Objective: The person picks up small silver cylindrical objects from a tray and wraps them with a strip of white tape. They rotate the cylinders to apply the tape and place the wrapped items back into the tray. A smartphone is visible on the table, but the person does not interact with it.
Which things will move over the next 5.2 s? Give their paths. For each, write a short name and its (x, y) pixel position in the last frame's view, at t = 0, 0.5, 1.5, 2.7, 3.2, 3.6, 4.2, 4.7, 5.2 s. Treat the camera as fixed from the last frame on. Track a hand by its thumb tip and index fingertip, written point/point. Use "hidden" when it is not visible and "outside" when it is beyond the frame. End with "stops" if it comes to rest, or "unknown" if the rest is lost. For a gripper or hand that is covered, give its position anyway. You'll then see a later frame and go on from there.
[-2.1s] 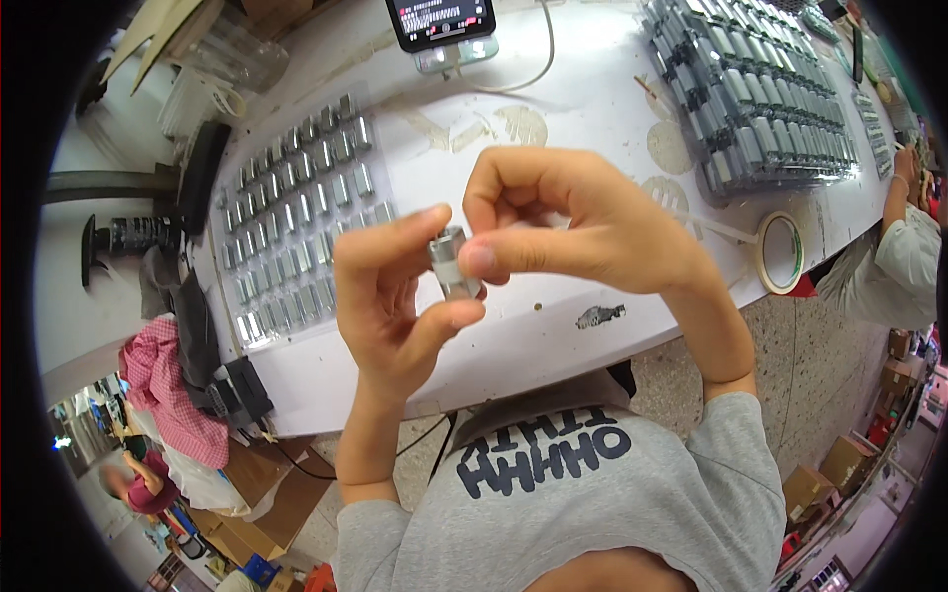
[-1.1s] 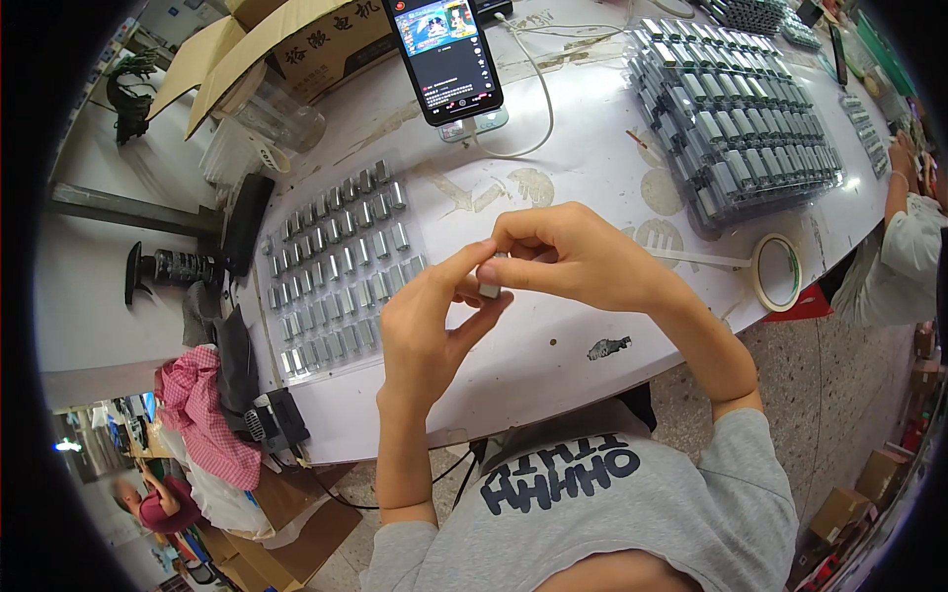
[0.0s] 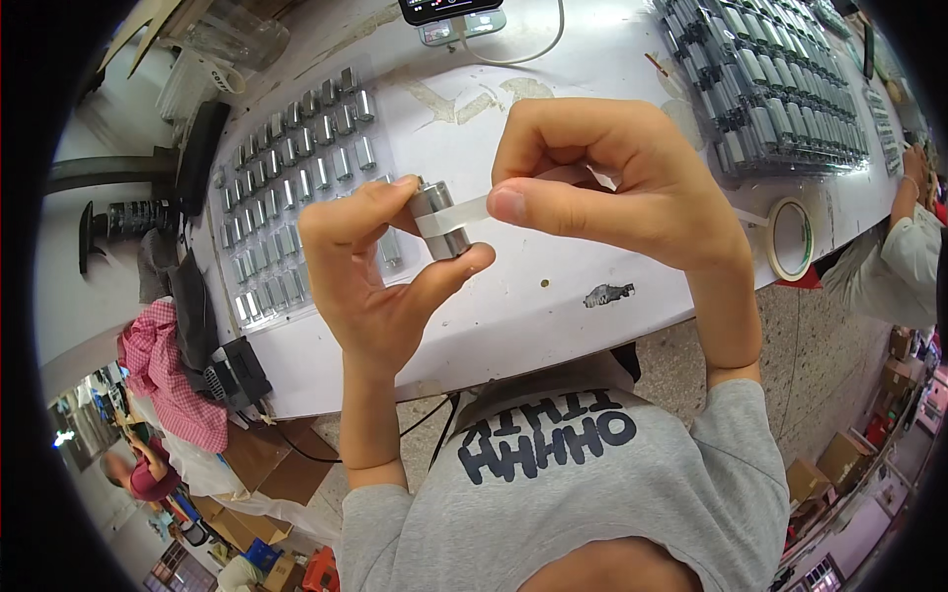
small silver cylindrical motor: (440, 221) (424, 232) (457, 181) (464, 164) stops
left hand: (492, 256)/(391, 191) (484, 295)/(375, 187) (454, 221)/(444, 144) unknown
right hand: (507, 212)/(523, 208) (475, 226)/(490, 232) (474, 185)/(488, 194) (475, 166)/(488, 177) (470, 169)/(484, 180) (465, 171)/(483, 180) (464, 177)/(478, 185) (467, 165)/(484, 175) (468, 171)/(490, 179)

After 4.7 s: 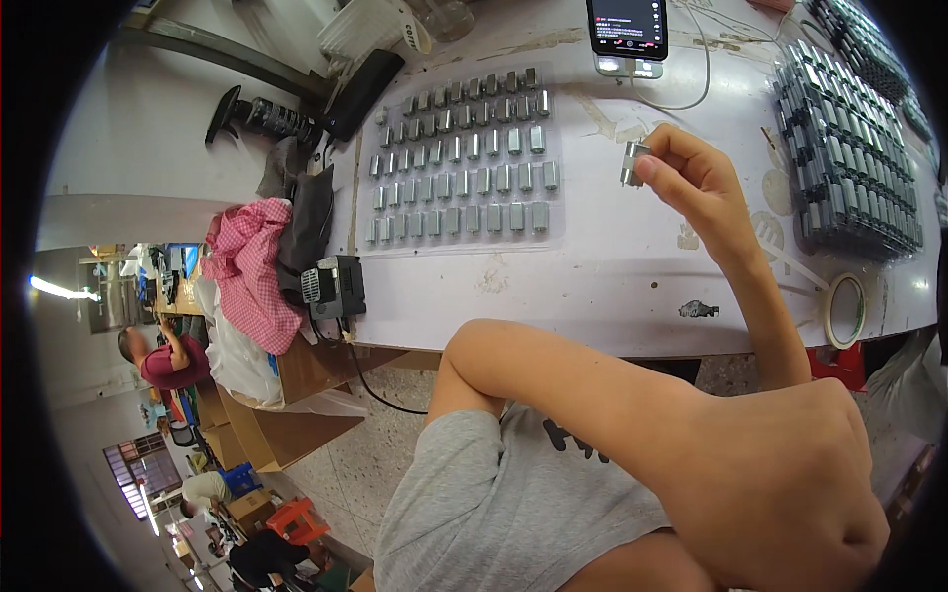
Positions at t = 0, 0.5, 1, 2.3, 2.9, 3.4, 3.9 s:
left hand: (796, 574)/(798, 530) (804, 580)/(812, 543) (811, 586)/(823, 554) unknown

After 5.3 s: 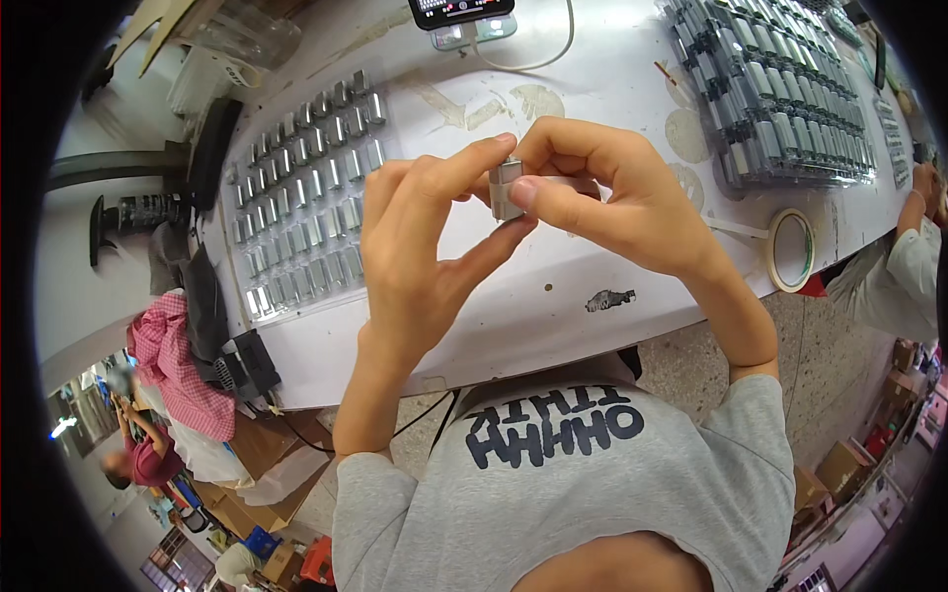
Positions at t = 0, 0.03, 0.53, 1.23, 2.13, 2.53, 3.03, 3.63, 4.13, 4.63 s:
small silver cylindrical motor: (505, 191) (504, 194) (494, 207) (488, 231) (508, 208) (502, 203) (492, 197) (485, 212) (503, 222) (512, 208)
left hand: (516, 220)/(507, 145) (514, 221)/(507, 148) (517, 235)/(490, 165) (522, 290)/(467, 186) (522, 247)/(510, 176) (504, 232)/(492, 174) (494, 231)/(489, 166) (498, 251)/(471, 172) (516, 269)/(492, 182) (525, 250)/(502, 157)
right hand: (522, 193)/(532, 197) (523, 196)/(531, 199) (533, 208)/(528, 202) (521, 234)/(537, 241) (514, 220)/(558, 221) (515, 208)/(548, 210) (530, 182)/(544, 203) (526, 199)/(541, 214) (529, 205)/(536, 234) (531, 204)/(534, 225)

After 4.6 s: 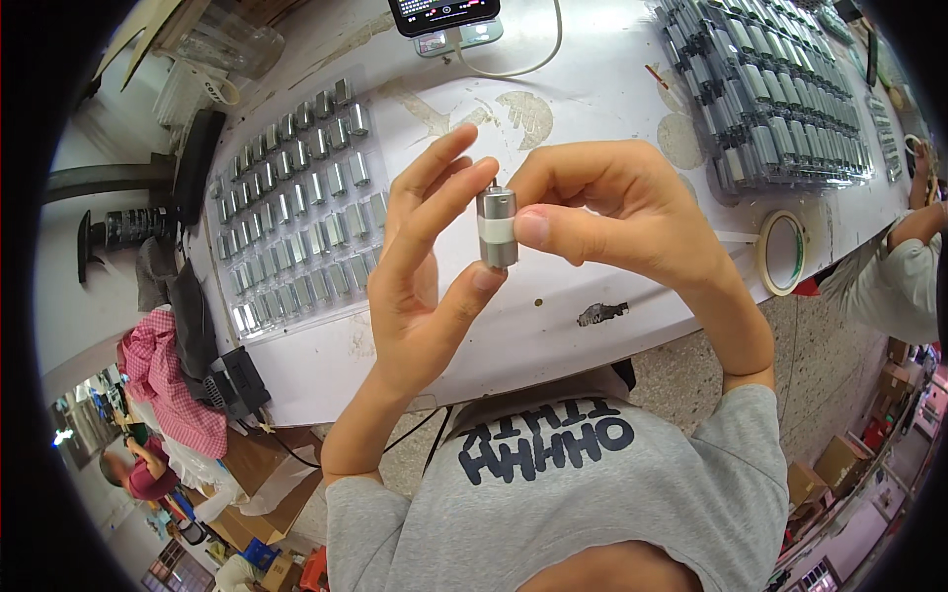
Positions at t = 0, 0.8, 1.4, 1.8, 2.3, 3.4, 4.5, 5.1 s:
small silver cylindrical motor: (498, 228) (482, 225) (488, 236) (491, 241) (512, 262) (647, 478) (477, 586) (403, 548)
roll of white tape: (781, 253) (781, 253) (781, 253) (781, 253) (781, 253) (781, 253) (768, 354) (700, 256)
left hand: (513, 271)/(487, 173) (506, 250)/(486, 187) (512, 269)/(472, 185) (515, 290)/(476, 187) (530, 304)/(507, 212) (636, 500)/(651, 452) outside (421, 567)/(369, 547)
right hand: (518, 226)/(522, 245) (503, 235)/(520, 230) (535, 241)/(528, 230) (540, 256)/(548, 245) (552, 270)/(554, 254) (669, 497)/(684, 485) (741, 369)/(763, 355) (666, 285)/(678, 260)

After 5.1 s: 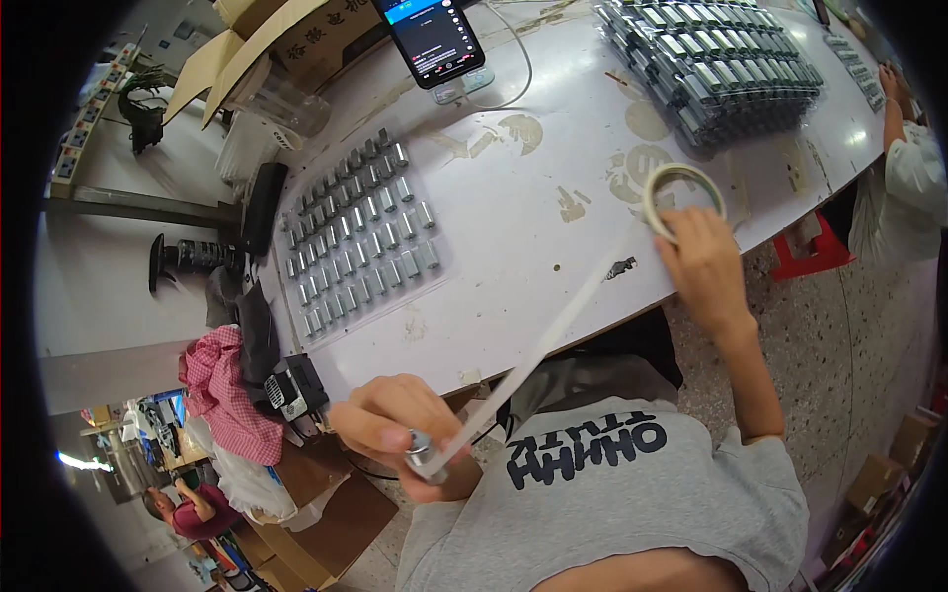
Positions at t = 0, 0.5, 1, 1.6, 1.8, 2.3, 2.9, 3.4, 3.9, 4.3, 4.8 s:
small silver cylindrical motor: (425, 457) (511, 333) (492, 336) (501, 326) (508, 334) (494, 337) (488, 353) (488, 335) (456, 345) (470, 334) (456, 322)
roll of white tape: (684, 203) (708, 210) stops
left hand: (444, 497)/(389, 437) (562, 380)/(473, 295) (552, 372)/(463, 304) (540, 335)/(480, 304) (553, 345)/(490, 314) (549, 372)/(458, 319) (541, 419)/(425, 328) (545, 378)/(437, 313) (437, 411)/(422, 304) (467, 397)/(431, 290) (470, 366)/(411, 294)
right hand: (667, 241)/(669, 215) (604, 293)/(601, 214) (550, 332)/(544, 312) (536, 409)/(543, 395) (523, 427)/(533, 406) (562, 366)/(565, 354) (546, 344)/(556, 337) (534, 346)/(537, 319) (531, 372)/(539, 356) (517, 371)/(515, 340) (518, 339)/(523, 322)

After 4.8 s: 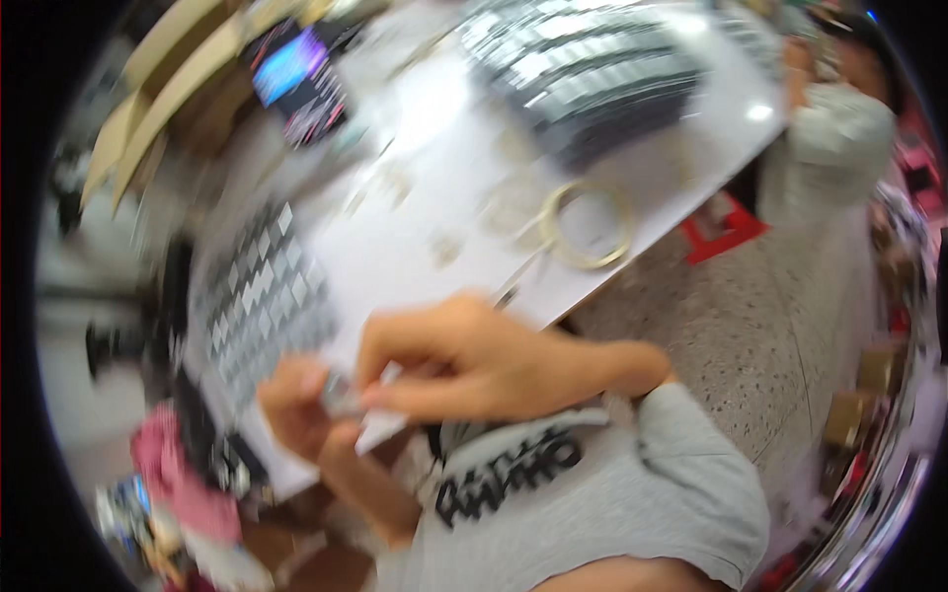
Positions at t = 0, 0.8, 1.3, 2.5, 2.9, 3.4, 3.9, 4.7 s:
small silver cylindrical motor: (339, 394) (372, 344) (485, 304) (382, 360) (243, 323) (203, 301) hidden hidden
left hand: (358, 432)/(298, 374) (368, 369)/(329, 315) (472, 322)/(454, 288) (386, 364)/(393, 346) (242, 329)/(249, 310) (212, 299)/(201, 287) (203, 312)/(188, 302) (196, 297)/(186, 289)
right hand: (380, 407)/(384, 390) (404, 351)/(410, 340) (520, 337)/(522, 316) (410, 370)/(393, 366) (387, 319)/(375, 317) (379, 271)/(379, 269) (375, 264)/(376, 258) (350, 274)/(359, 268)

